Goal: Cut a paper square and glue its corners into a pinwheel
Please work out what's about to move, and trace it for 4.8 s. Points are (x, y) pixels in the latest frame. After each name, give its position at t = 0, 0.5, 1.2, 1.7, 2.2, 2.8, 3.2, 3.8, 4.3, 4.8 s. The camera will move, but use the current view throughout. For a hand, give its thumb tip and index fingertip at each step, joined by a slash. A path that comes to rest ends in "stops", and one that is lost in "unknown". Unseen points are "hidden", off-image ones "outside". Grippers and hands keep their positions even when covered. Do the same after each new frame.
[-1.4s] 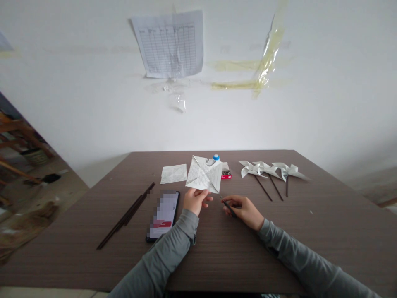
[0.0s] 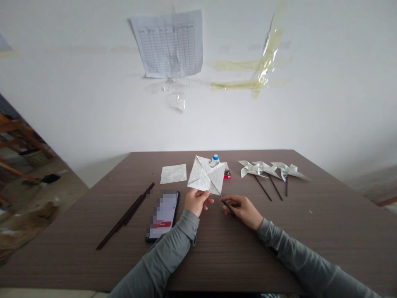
creased printed paper square: (207, 175) (206, 175) (207, 177) (199, 180) (221, 186) (222, 184) (220, 185) (219, 183) (213, 179) (199, 172)
black-handled scissors: (223, 202) (223, 201) (223, 201) (227, 202) (240, 187) (240, 187) (238, 188) (238, 188) (235, 191) (227, 201)
left hand: (212, 191)/(207, 190) (215, 190)/(207, 191) (212, 191)/(207, 191) (206, 183)/(198, 188) (219, 194)/(209, 197) (221, 198)/(212, 198) (215, 197)/(209, 196) (222, 197)/(216, 197) (216, 196)/(212, 193) (206, 188)/(201, 187)
right hand: (218, 208)/(219, 206) (217, 208)/(219, 205) (217, 207)/(220, 206) (222, 211)/(223, 204) (232, 189)/(237, 184) (231, 188)/(237, 185) (229, 190)/(236, 187) (227, 189)/(235, 186) (225, 190)/(230, 187) (222, 205)/(222, 202)

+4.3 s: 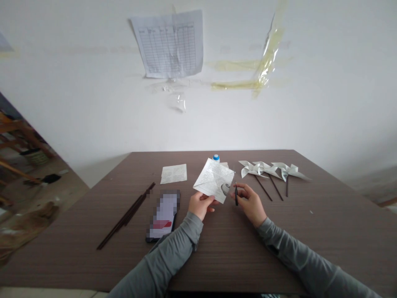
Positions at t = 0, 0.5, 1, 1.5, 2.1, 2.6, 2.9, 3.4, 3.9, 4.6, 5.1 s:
creased printed paper square: (214, 180) (199, 173) (197, 172) (197, 172) (197, 172) (197, 172) (197, 172) (197, 172) (198, 172) (200, 172) (201, 173)
black-handled scissors: (236, 191) (228, 201) (225, 204) stops
left hand: (217, 197)/(213, 194) (207, 188)/(202, 187) (205, 186)/(201, 186) (206, 187)/(201, 187) (206, 186)/(201, 186) (206, 186)/(201, 186) (206, 186)/(201, 187) (206, 186)/(201, 187) (207, 186)/(202, 187) (209, 187)/(203, 188) (210, 189)/(205, 189)
right hand: (226, 191)/(231, 187) (223, 205)/(222, 202) (222, 212)/(222, 208) (221, 213)/(222, 208) (222, 213)/(222, 208) (221, 213)/(221, 208) (221, 213)/(221, 208) stops

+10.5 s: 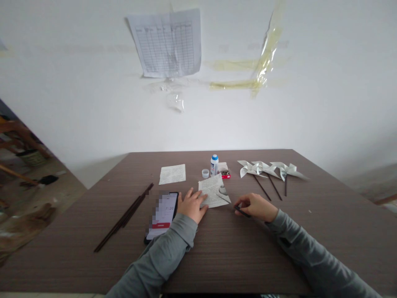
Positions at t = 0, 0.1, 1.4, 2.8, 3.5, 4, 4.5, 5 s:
creased printed paper square: (213, 192) (213, 192) (210, 200) (210, 200) (210, 200) (213, 201) (221, 202) (221, 202)
black-handled scissors: (238, 209) (239, 210) (200, 179) (199, 176) stops
glue bottle with blue top: (214, 166) (214, 166) (214, 166) (214, 166) (212, 168) (223, 175) (233, 184) (225, 187)
left hand: (204, 206)/(209, 197) (204, 205)/(209, 197) (195, 213)/(202, 204) (195, 213)/(202, 205) (196, 214)/(202, 206) (202, 216)/(209, 208) (210, 214)/(215, 205) (211, 214)/(216, 205)

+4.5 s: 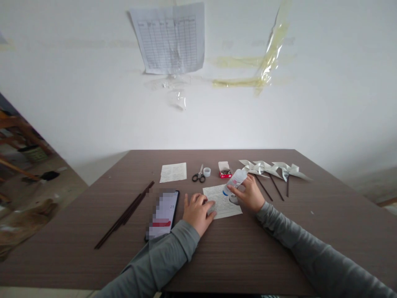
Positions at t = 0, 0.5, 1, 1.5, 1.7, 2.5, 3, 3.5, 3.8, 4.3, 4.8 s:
glue bottle with blue top: (235, 182) (226, 187) (225, 185) (225, 187) (227, 185) (233, 180) (234, 173) (230, 169) (218, 164) (215, 165) (215, 166)
left hand: (210, 212)/(215, 204) (211, 213)/(216, 204) (212, 212)/(215, 202) (211, 212)/(215, 203) (211, 211)/(215, 202) (210, 212)/(215, 202) (207, 212)/(213, 202) (208, 213)/(212, 202) (207, 213)/(212, 202) (206, 213)/(211, 202) (202, 209)/(211, 203)
right hand: (226, 185)/(231, 188) (218, 190)/(225, 193) (218, 190)/(225, 193) (218, 190)/(224, 193) (219, 190)/(225, 193) (224, 185)/(226, 184) (240, 181)/(230, 169) (229, 171)/(222, 169) (219, 167)/(211, 166) (217, 169)/(208, 167) (226, 177)/(219, 171)

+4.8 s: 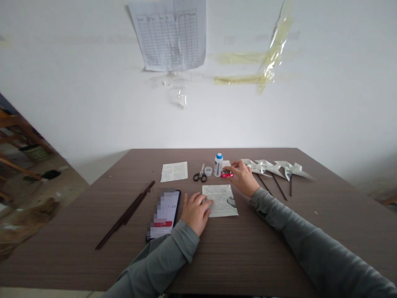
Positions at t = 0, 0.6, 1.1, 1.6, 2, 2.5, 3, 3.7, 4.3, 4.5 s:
left hand: (204, 210)/(213, 203) (209, 211)/(213, 206) (208, 212)/(214, 205) (210, 213)/(214, 203) stops
right hand: (229, 176)/(221, 171) (231, 216)/(224, 212) (233, 206)/(224, 211) (223, 200)/(222, 203) (223, 201)/(217, 205) stops

